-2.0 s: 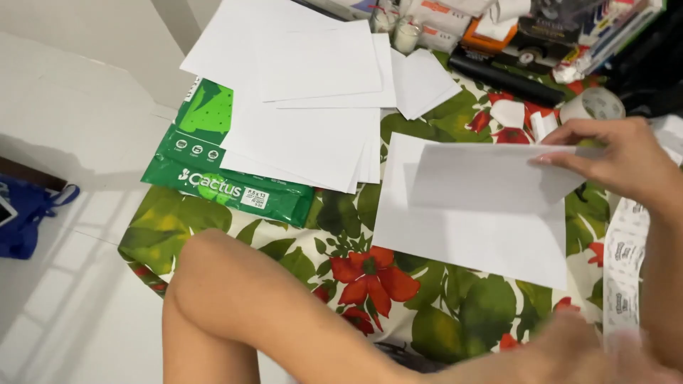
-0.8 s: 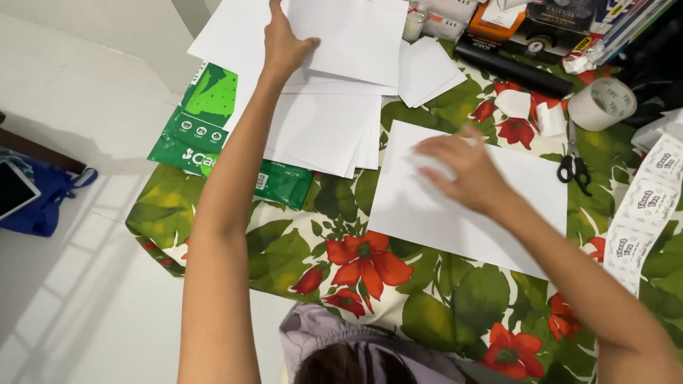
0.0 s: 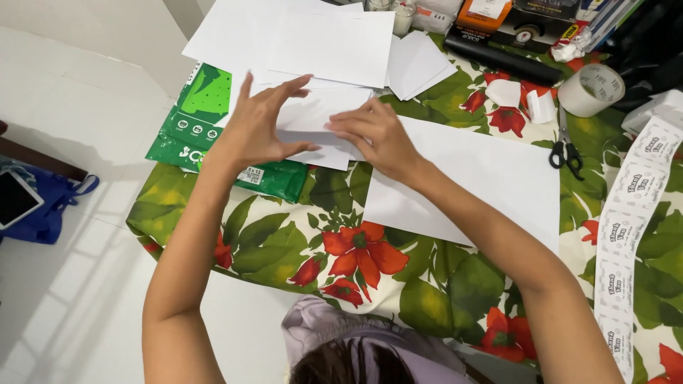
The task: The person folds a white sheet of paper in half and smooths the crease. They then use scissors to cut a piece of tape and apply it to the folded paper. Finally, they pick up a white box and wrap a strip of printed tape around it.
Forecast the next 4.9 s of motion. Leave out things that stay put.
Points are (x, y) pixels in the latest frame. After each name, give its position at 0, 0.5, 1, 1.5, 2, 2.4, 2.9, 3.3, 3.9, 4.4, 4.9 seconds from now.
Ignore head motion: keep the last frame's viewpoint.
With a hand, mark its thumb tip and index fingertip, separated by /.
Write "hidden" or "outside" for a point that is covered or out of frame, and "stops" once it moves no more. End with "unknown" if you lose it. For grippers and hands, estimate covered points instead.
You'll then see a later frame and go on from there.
white paper sheet: (315, 115) (459, 165) (483, 175) (480, 183) (482, 185) (479, 186) (476, 188) (473, 192) (476, 194) (478, 194) (482, 193)
left hand: (315, 142)/(312, 79) (435, 180)/(453, 172) (465, 142)/(470, 111) (447, 145)/(454, 128) (448, 148)/(454, 136) (446, 148)/(451, 139) (462, 151)/(469, 141) (461, 152)/(474, 142) (478, 174)/(474, 146) (474, 171)/(477, 142) (473, 172)/(477, 142)
right hand: (341, 138)/(330, 131) (517, 162)/(534, 128) (527, 178)/(543, 128) (529, 165)/(533, 152) (498, 165)/(504, 143) (478, 165)/(483, 142) (477, 165)/(484, 145) (478, 165)/(482, 149) (479, 168)/(494, 129) (489, 174)/(487, 138) (483, 176)/(489, 141)

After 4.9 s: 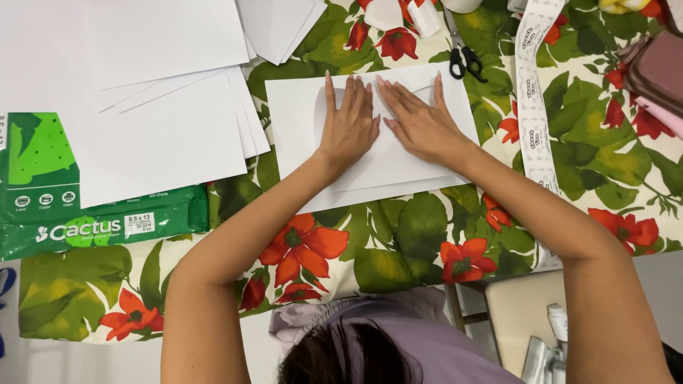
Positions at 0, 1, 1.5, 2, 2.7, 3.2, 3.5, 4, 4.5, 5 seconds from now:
white paper sheet: (391, 139) (389, 139) (388, 141) (385, 146) (379, 148) (384, 144) stops
roll of clear tape: (462, 3) (462, 3) (462, 3) (462, 3) (462, 3) (462, 3) outside outside (424, 2) (434, 32)
left hand: (379, 115)/(370, 82) (378, 115)/(370, 85) (398, 115)/(384, 80) (367, 128)/(341, 94) (357, 133)/(319, 103) (359, 132)/(320, 99) (362, 125)/(328, 81) (380, 41)/outside (400, 15)/outside (406, 16)/(414, 6)
right hand: (385, 120)/(376, 81) (398, 125)/(400, 79) (400, 127)/(408, 76) (398, 127)/(405, 76) (398, 126)/(401, 80) (432, 61)/(427, 34) outside (457, 15)/(464, 7) (433, 75)/(440, 68) (436, 99)/(448, 80)

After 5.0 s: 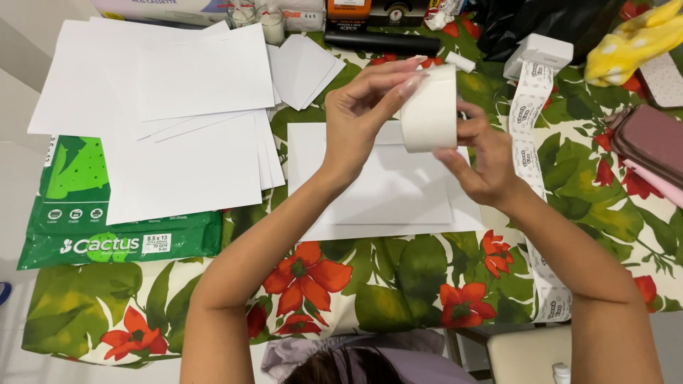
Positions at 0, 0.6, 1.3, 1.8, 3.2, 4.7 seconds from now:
roll of clear tape: (429, 108) (419, 136) (411, 157) (402, 166) (413, 175) (407, 177)
black-handled scissors: (459, 108) (459, 108) (459, 108) (459, 108) (459, 108) (470, 141)
left hand: (411, 86)/(418, 79) (410, 92)/(410, 92) (407, 90)/(409, 82) (412, 129)/(421, 97) (411, 178)/(414, 102) (408, 145)/(420, 129)
right hand: (436, 151)/(446, 135) (405, 176)/(401, 164) (406, 160)/(399, 163) (407, 178)/(395, 158) (453, 142)/(449, 142) (505, 176)/(484, 129)

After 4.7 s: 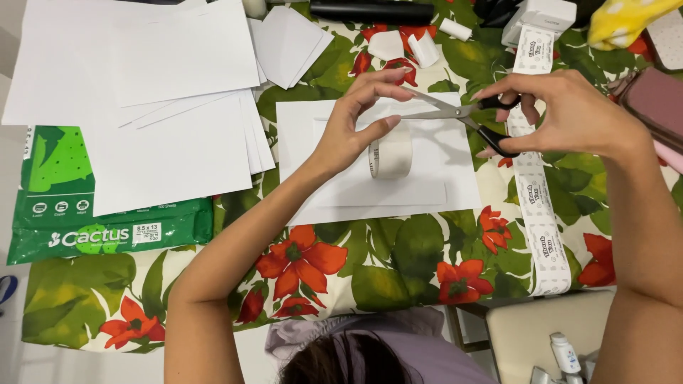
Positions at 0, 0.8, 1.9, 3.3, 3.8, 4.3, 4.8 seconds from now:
piece of clear tape: hidden hidden (403, 66) (386, 53) (389, 48) (380, 32) (381, 34)
left hand: (397, 120)/(408, 101) (391, 116)/(408, 99) (396, 115)/(395, 68) (381, 114)/(373, 60) (383, 120)/(374, 56) (384, 116)/(363, 43) (393, 108)/(365, 42)
right hand: (500, 149)/(478, 99) (505, 131)/(479, 98) (501, 135)/(480, 101) (489, 135)/(468, 113) (489, 131)/(472, 112) (486, 136)/(468, 110) (496, 140)/(471, 99)

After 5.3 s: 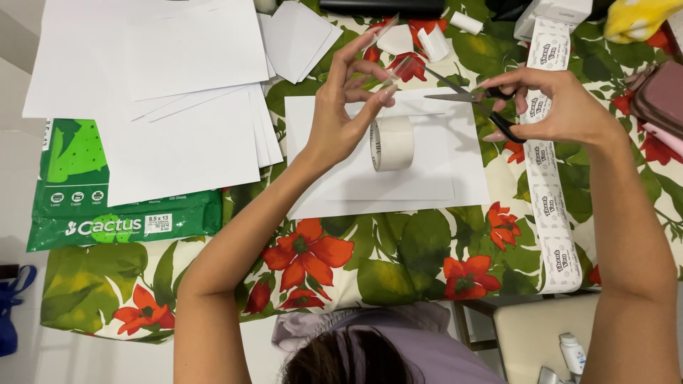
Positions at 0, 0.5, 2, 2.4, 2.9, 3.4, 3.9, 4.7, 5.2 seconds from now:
black-handled scissors: (475, 97) (460, 102) (459, 109) (461, 112) (486, 56) (488, 31) (476, 34) (442, 65) (442, 65)
piece of clear tape: (386, 27) (389, 23) (388, 27) (370, 19) (367, 45) (378, 54) (377, 56) (385, 58) (370, 26)
piece of clear tape: (401, 67) (405, 66) (403, 66) (384, 57) (392, 99) (393, 109) (395, 115) (399, 113) (398, 98)
left hand: (390, 89)/(371, 36) (393, 98)/(368, 35) (397, 102)/(372, 39) (390, 105)/(353, 33) (410, 154)/(361, 55) (409, 168)/(374, 73) (409, 164)/(372, 75) (402, 150)/(379, 76) (408, 126)/(363, 56)
right hand: (505, 132)/(485, 86) (501, 123)/(471, 85) (493, 118)/(474, 94) (495, 121)/(474, 96) (490, 88)/(490, 62) (477, 42)/(504, 41) (462, 46)/(484, 39) (411, 187)/(415, 175) (414, 168)/(420, 166)

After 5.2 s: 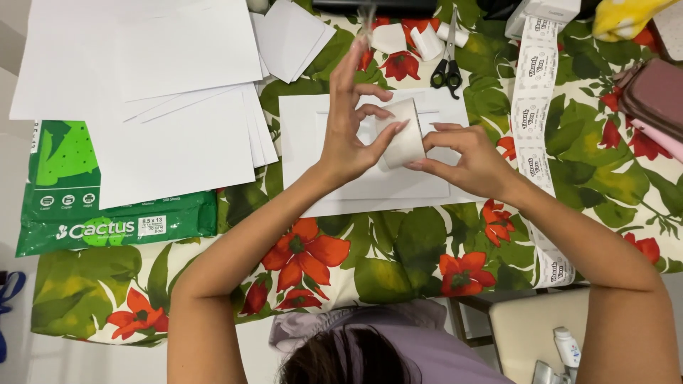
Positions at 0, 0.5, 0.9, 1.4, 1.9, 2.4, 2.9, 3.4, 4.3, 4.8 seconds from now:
roll of clear tape: (399, 134) (417, 122) (460, 45) (463, 20) (459, 35) (459, 35) (459, 35) (459, 35) hidden hidden
piece of clear tape: (366, 23) (355, 43) (341, 20) (330, 40) (360, 48) (392, 58) (389, 89) (401, 89) (397, 86) (396, 87)
piece of clear tape: (395, 95) (401, 105) (387, 96) (374, 104) (394, 109) (448, 107) (436, 115) (407, 104) (407, 107) (404, 111)
left hand: (405, 123)/(360, 52) (407, 137)/(347, 82) (376, 124)/(323, 55) (356, 115)/(322, 50) (376, 119)/(352, 57) (394, 143)/(380, 72) (386, 162)/(384, 100) (394, 166)/(394, 98) (399, 159)/(393, 100) (398, 160)/(392, 100)
right hand: (411, 165)/(417, 163) (428, 166)/(438, 159) (458, 85)/(445, 69) (469, 39)/(462, 24) (412, 103)/(409, 105) (454, 103)/(456, 105) (447, 112)/(446, 112) (410, 101)/(412, 103) (406, 105)/(416, 106) (399, 108)/(416, 108)

